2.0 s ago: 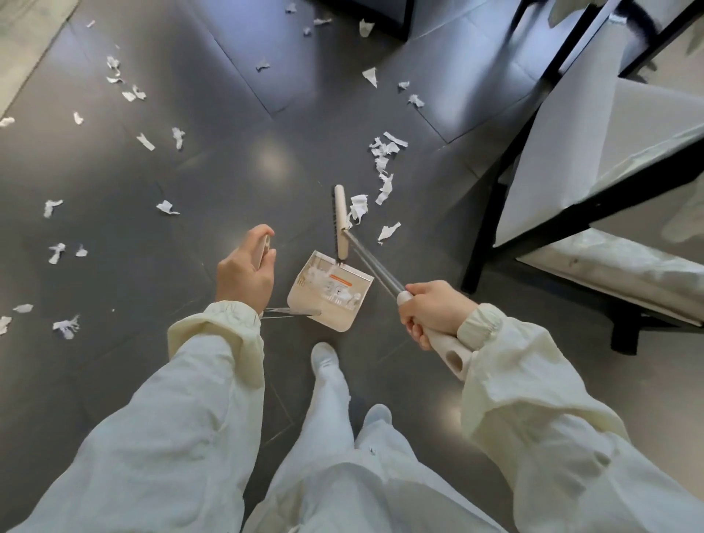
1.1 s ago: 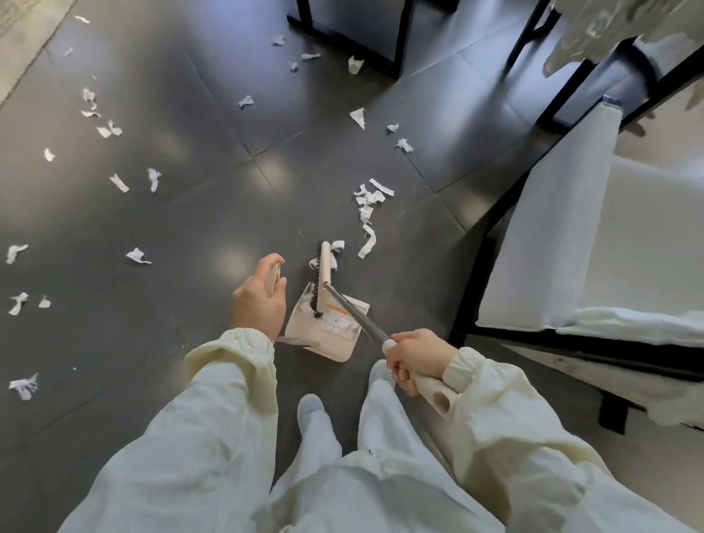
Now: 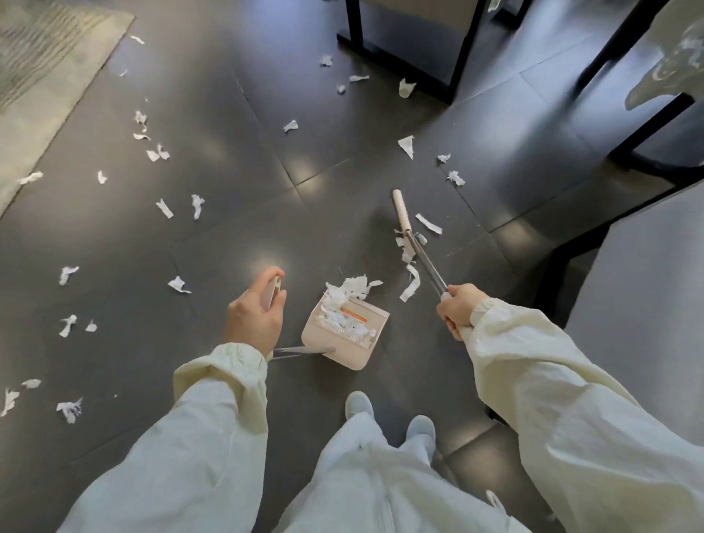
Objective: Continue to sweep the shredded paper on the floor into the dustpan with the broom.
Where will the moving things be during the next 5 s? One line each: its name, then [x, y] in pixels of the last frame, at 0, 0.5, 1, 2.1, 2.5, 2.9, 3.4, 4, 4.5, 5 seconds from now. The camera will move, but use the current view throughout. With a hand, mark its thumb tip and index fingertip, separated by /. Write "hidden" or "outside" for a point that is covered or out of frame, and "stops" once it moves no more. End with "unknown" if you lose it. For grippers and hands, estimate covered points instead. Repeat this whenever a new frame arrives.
beige broom with metal handle: [425, 259] [400, 302] [481, 203] [416, 323] [428, 325] [358, 342] [376, 291] [437, 186] [387, 220] [344, 201]
beige long-handled dustpan: [343, 331] [345, 305] [400, 276] [357, 341] [324, 354] [318, 350] [305, 342] [328, 297] [332, 285] [319, 295]
heap of shredded white paper: [345, 302] [353, 299] [398, 258] [356, 319] [322, 333] [315, 327] [301, 323] [315, 285] [319, 274] [302, 279]
left hand: [281, 293]/[282, 276] [301, 257]/[304, 240] [343, 237]/[349, 219] [319, 292]/[324, 273] [278, 311]/[280, 291] [280, 292]/[282, 272] [249, 309]/[248, 290] [251, 301]/[245, 283] [254, 285]/[250, 270] [248, 308]/[240, 293]
right hand: [446, 305]/[442, 298] [454, 346]/[434, 334] [512, 251]/[499, 249] [452, 382]/[443, 366] [436, 380]/[435, 370] [387, 393]/[380, 371] [422, 336]/[405, 317] [470, 227]/[467, 230] [418, 250]/[411, 253] [395, 229]/[390, 229]

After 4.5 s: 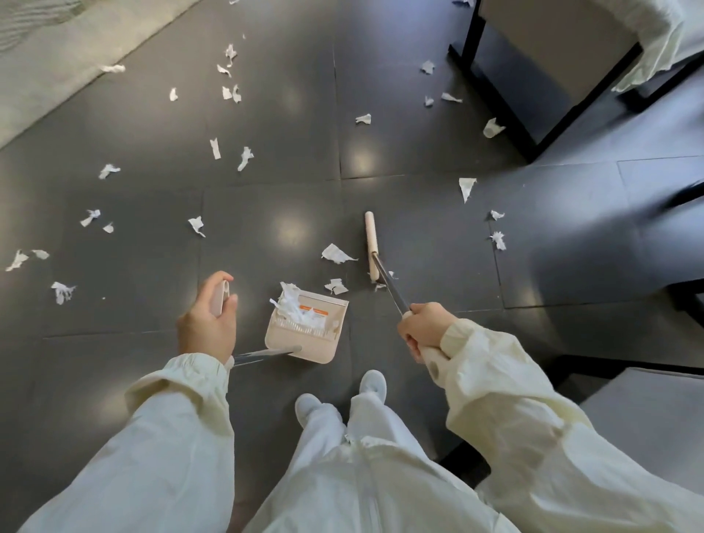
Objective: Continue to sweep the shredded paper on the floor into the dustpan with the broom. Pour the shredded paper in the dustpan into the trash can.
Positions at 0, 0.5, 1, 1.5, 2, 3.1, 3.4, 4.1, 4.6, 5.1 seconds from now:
beige broom with metal handle: [389, 285] [354, 250] [316, 332] [290, 326] [265, 228] outside outside outside outside outside
beige long-handled dustpan: [305, 327] [288, 331] [275, 343] [248, 343] [199, 251] outside outside outside outside outside
heap of shredded white paper: [298, 311] [280, 309] [268, 324] [242, 328] [187, 231] outside outside outside outside outside
left hand: [231, 297]/[233, 282] [216, 316]/[216, 299] [199, 320]/[197, 304] [171, 334]/[170, 318] [127, 252]/[120, 237] outside outside outside outside outside
right hand: [403, 330]/[397, 326] [391, 300]/[384, 300] [356, 364]/[348, 357] [337, 381]/[330, 361] [303, 301]/[299, 274] outside outside outside outside outside

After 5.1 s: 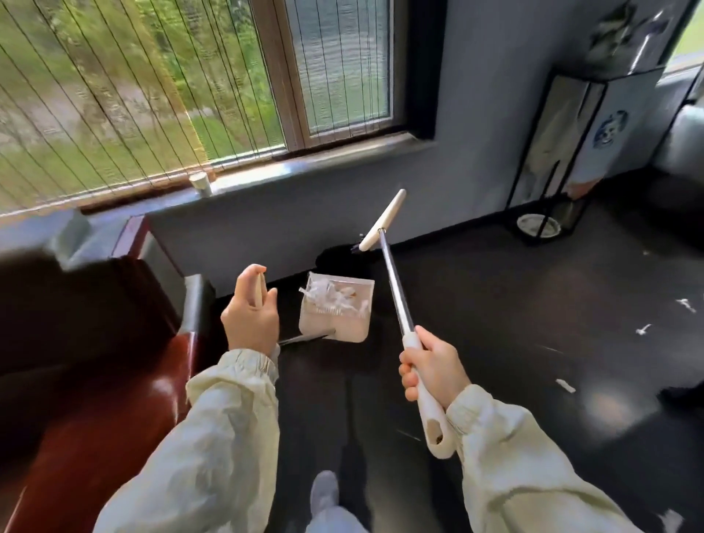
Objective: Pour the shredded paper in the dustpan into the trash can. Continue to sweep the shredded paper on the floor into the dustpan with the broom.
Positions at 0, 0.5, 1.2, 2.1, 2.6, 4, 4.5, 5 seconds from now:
beige broom with metal handle: [396, 286] [363, 207] [362, 168] [376, 176] [378, 207] [379, 210] [403, 231] outside
beige long-handled dustpan: [336, 309] [293, 198] [304, 188] [316, 198] [333, 214] [319, 186] [336, 277] outside
heap of shredded white paper: [330, 296] [294, 189] [318, 194] [327, 209] [340, 227] hidden hidden hidden
left hand: [271, 292]/[264, 272] [264, 181]/[264, 163] [332, 239]/[335, 234] [345, 267]/[330, 263] [341, 314]/[329, 309] [332, 197]/[315, 204] [353, 213]/[362, 171] [514, 457]/[551, 439]
right hand: [402, 353]/[404, 322] [350, 262]/[371, 239] [354, 209]/[371, 194] [368, 220]/[386, 203] [373, 250]/[387, 233] [371, 251]/[385, 237] [379, 283]/[403, 268] outside

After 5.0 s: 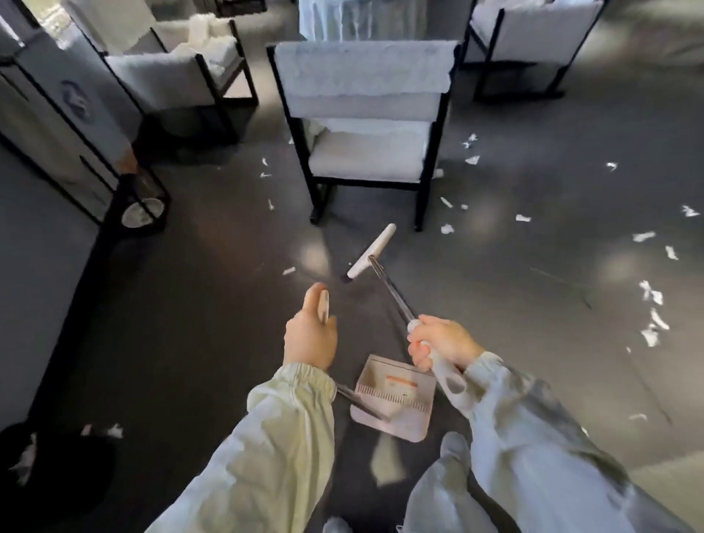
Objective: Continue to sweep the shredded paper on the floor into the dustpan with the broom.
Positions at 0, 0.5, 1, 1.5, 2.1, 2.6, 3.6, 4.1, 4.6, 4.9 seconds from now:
beige broom with metal handle: [395, 293] [664, 190] [663, 88] [647, 23] outside [556, 0] [590, 8] [550, 41] [585, 9] [565, 28]
beige long-handled dustpan: [392, 398] [582, 252] [628, 124] [624, 65] [587, 32] [581, 21] [618, 19] [594, 24] [599, 20] [603, 20]
left hand: [328, 317]/[323, 285] [554, 187]/[556, 166] [605, 84]/[603, 69] [599, 44]/[593, 33] [565, 26]/[556, 21] [581, 22]/[569, 18] [626, 23]/[621, 18] [606, 28]/[601, 23] [609, 23]/[604, 18] [613, 23]/[609, 18]
right hand: [409, 338]/[427, 331] [660, 232]/[673, 218] [672, 111]/[666, 111] [661, 41]/[655, 36] [593, 7]/[592, 1] [567, 4]/outside [598, 9]/[599, 0] [565, 32]/[553, 42] [590, 3]/[591, 3] [578, 24]/[578, 24]

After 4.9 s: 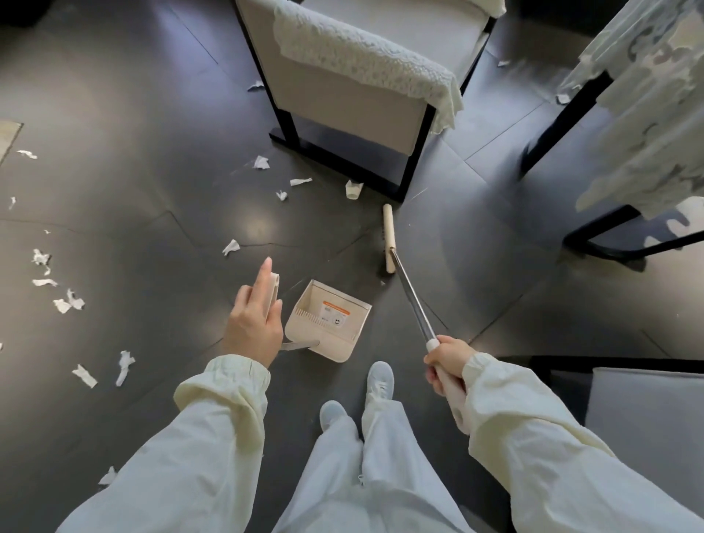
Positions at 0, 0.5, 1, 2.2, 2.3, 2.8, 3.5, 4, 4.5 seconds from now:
beige broom with metal handle: [412, 297] [391, 323] [357, 289] [347, 111] [338, 104] [302, 94] [239, 86] [220, 54] [195, 120]
beige long-handled dustpan: [327, 322] [329, 324] [305, 306] [300, 124] [293, 120] [235, 116] [213, 98] [189, 86] [183, 118]
small bunch of white paper scraps: hidden hidden hidden [285, 112] [279, 112] [222, 112] [202, 93] [174, 83] [167, 116]
left hand: [274, 301]/[264, 257] [304, 289]/[303, 247] [260, 265]/[248, 220] [255, 92]/[246, 56] [252, 90]/[241, 54] [182, 104]/[161, 69] [157, 81]/[132, 47] [138, 89]/[106, 56] [104, 144]/[66, 114]
right hand: [433, 361]/[427, 352] [410, 391]/[412, 386] [399, 354]/[391, 350] [392, 128]/[377, 133] [379, 127]/[367, 127] [325, 120]/[328, 124] [272, 102]/[271, 110] [253, 74]/[258, 79] [226, 132]/[231, 138]

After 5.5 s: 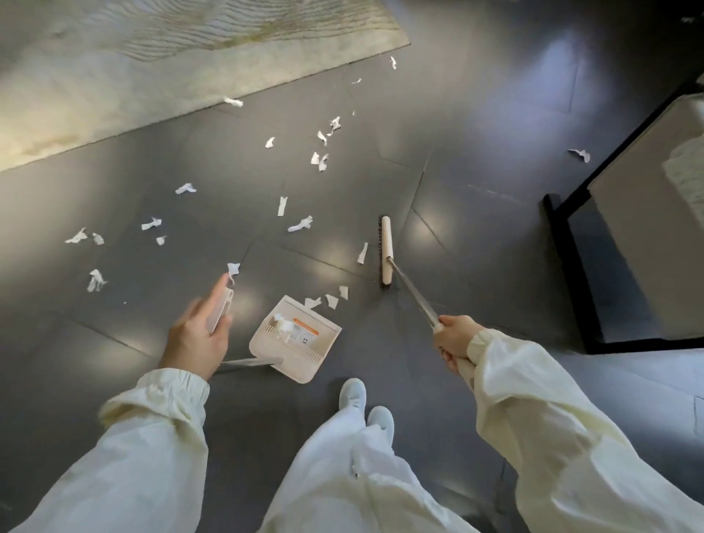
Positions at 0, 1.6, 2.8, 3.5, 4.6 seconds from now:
beige broom with metal handle: [411, 288] [220, 366] [167, 431] [251, 457] [356, 299]
beige long-handled dustpan: [294, 340] [92, 464] [52, 503] [84, 509] [237, 319]
small bunch of white paper scraps: [285, 325] [81, 450] [43, 490] [81, 490] [229, 303]
left hand: [226, 318]/[223, 276] [36, 473]/[19, 429] outside [12, 507]/[11, 463] [179, 302]/[174, 266]
right hand: [439, 338]/[432, 332] [251, 431]/[249, 429] [207, 498]/[212, 458] outside/[289, 508] [368, 374]/[375, 344]

